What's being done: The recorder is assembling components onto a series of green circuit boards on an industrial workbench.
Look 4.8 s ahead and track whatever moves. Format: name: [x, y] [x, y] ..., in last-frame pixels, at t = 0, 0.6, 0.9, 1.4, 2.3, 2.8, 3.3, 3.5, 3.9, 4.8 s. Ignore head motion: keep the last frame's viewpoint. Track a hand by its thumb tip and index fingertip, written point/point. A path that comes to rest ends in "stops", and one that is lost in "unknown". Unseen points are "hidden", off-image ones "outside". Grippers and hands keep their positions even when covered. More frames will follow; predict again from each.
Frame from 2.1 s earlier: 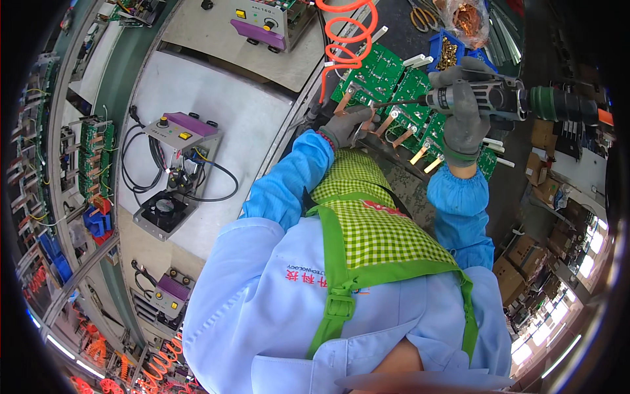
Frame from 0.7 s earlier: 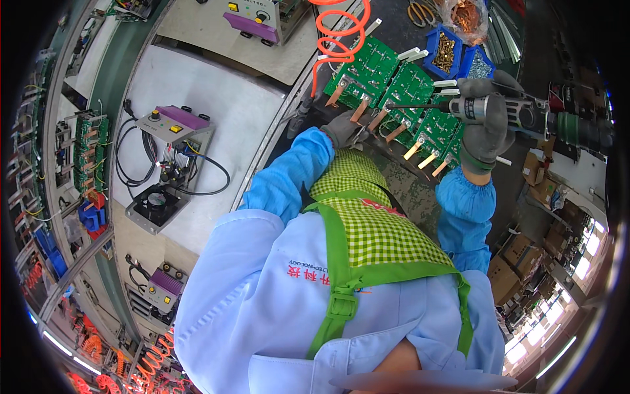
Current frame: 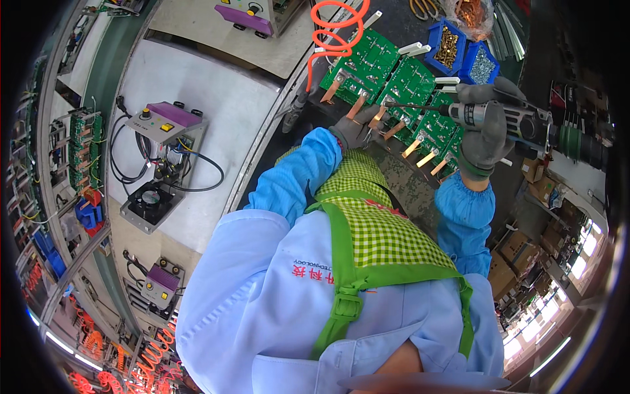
grey pneumatic screwdriver: [514, 121] [514, 119] [517, 120] [544, 154] [523, 140] [523, 137] [525, 142] [529, 140] [539, 173] [529, 169]
small metal wrench: [368, 136] [371, 134] [372, 133] [353, 137] [385, 144] [383, 145] [383, 144] [380, 144] [385, 155] [395, 161]
left hand: [372, 111]/[381, 112] [376, 124]/[383, 110] [375, 131]/[384, 110] [367, 125]/[369, 126] [396, 120]/[403, 124] [401, 124]/[404, 129] [399, 123]/[403, 125] [396, 132]/[402, 127] [395, 148]/[400, 136] [406, 135]/[413, 137]
right hand: [492, 108]/[501, 78] [493, 104]/[495, 81] [497, 107]/[496, 82] [531, 139]/[531, 109] [505, 131]/[509, 99] [506, 127]/[506, 104] [509, 133]/[507, 104] [517, 133]/[514, 102] [530, 165]/[532, 136] [517, 165]/[519, 132]

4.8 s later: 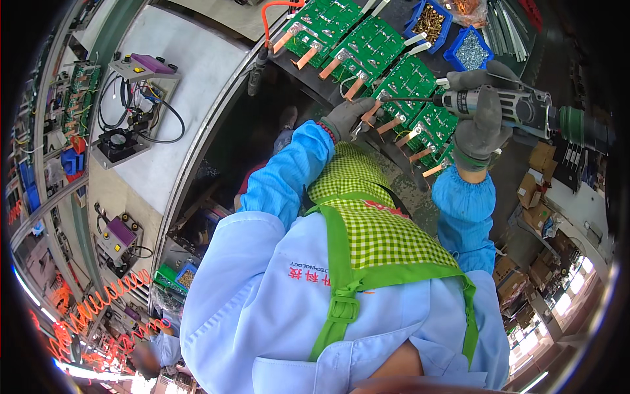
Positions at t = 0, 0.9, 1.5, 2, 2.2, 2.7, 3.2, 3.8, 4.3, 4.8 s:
grey pneumatic screwdriver: [508, 105] [502, 95] [529, 151] [524, 143] [523, 145] [516, 135] [519, 131] [542, 162] [534, 164] [532, 162]
small metal wrench: [356, 129] [358, 125] [359, 143] [374, 142] [379, 147] [375, 145] [378, 143] [370, 143] [389, 152] [391, 154]
left hand: [371, 100]/[381, 106] [372, 99]/[380, 104] [376, 131]/[376, 137] [387, 116]/[396, 131] [389, 117]/[397, 130] [390, 116]/[398, 127] [390, 116]/[398, 124] [379, 143]/[389, 129] [398, 132]/[406, 128] [406, 133]/[410, 129]
right hand: [486, 92]/[487, 61] [476, 83]/[476, 53] [518, 140]/[522, 114] [507, 127]/[517, 105] [509, 131]/[513, 104] [495, 120]/[490, 96] [500, 123]/[494, 96] [534, 157]/[536, 121] [524, 155]/[529, 127] [522, 157]/[525, 124]

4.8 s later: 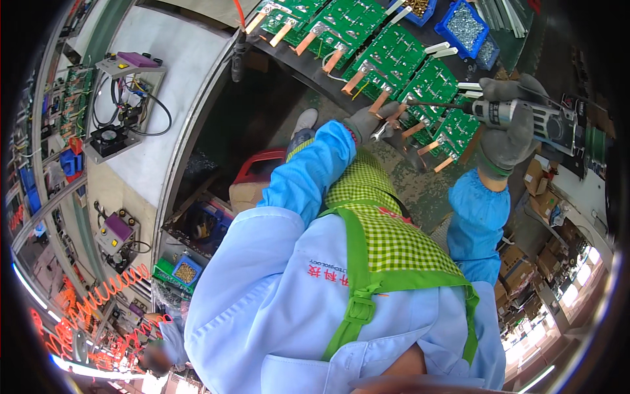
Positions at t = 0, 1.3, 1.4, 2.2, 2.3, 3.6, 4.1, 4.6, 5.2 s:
grey pneumatic screwdriver: [535, 118] [525, 120] [530, 113] [540, 154] [541, 153] [543, 155] [546, 185] stops
small metal wrench: [381, 131] [372, 130] [374, 131] [393, 142] [393, 141] [394, 145] [405, 154] [408, 160] [409, 163]
left hand: [395, 107]/[400, 104] [384, 112]/[390, 112] [379, 117]/[387, 109] [406, 119]/[412, 123] [406, 117]/[412, 122] [408, 117]/[414, 124] [419, 139]/[423, 138] [424, 134]/[427, 146] [427, 138]/[428, 148]
right hand: [523, 110]/[522, 75] [502, 102]/[507, 86] [510, 95]/[518, 86] [524, 141]/[529, 110] [524, 140]/[528, 109] [533, 151]/[535, 119] [539, 177]/[542, 149] [535, 176]/[539, 148] [536, 173]/[537, 145]

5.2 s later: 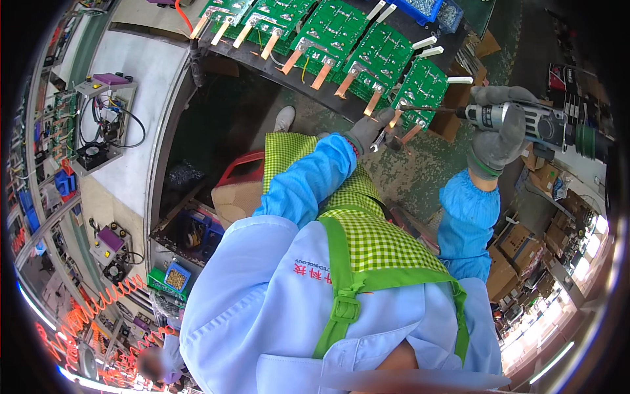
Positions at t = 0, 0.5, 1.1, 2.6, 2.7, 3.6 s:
grey pneumatic screwdriver: [528, 121] [528, 121] [552, 158] [537, 158] [538, 155] [565, 83]
small metal wrench: [378, 141] [376, 140] [367, 139] [399, 154] [400, 153] hidden
left hand: [393, 111]/[398, 122] [391, 109]/[397, 115] [385, 119]/[385, 132] [412, 128]/[418, 132] [413, 128]/[418, 132] [389, 138]/[389, 124]
right hand: [513, 112]/[509, 82] [512, 111]/[512, 84] [544, 147]/[543, 113] [529, 148]/[527, 125] [531, 147]/[528, 123] [539, 62]/[540, 50]

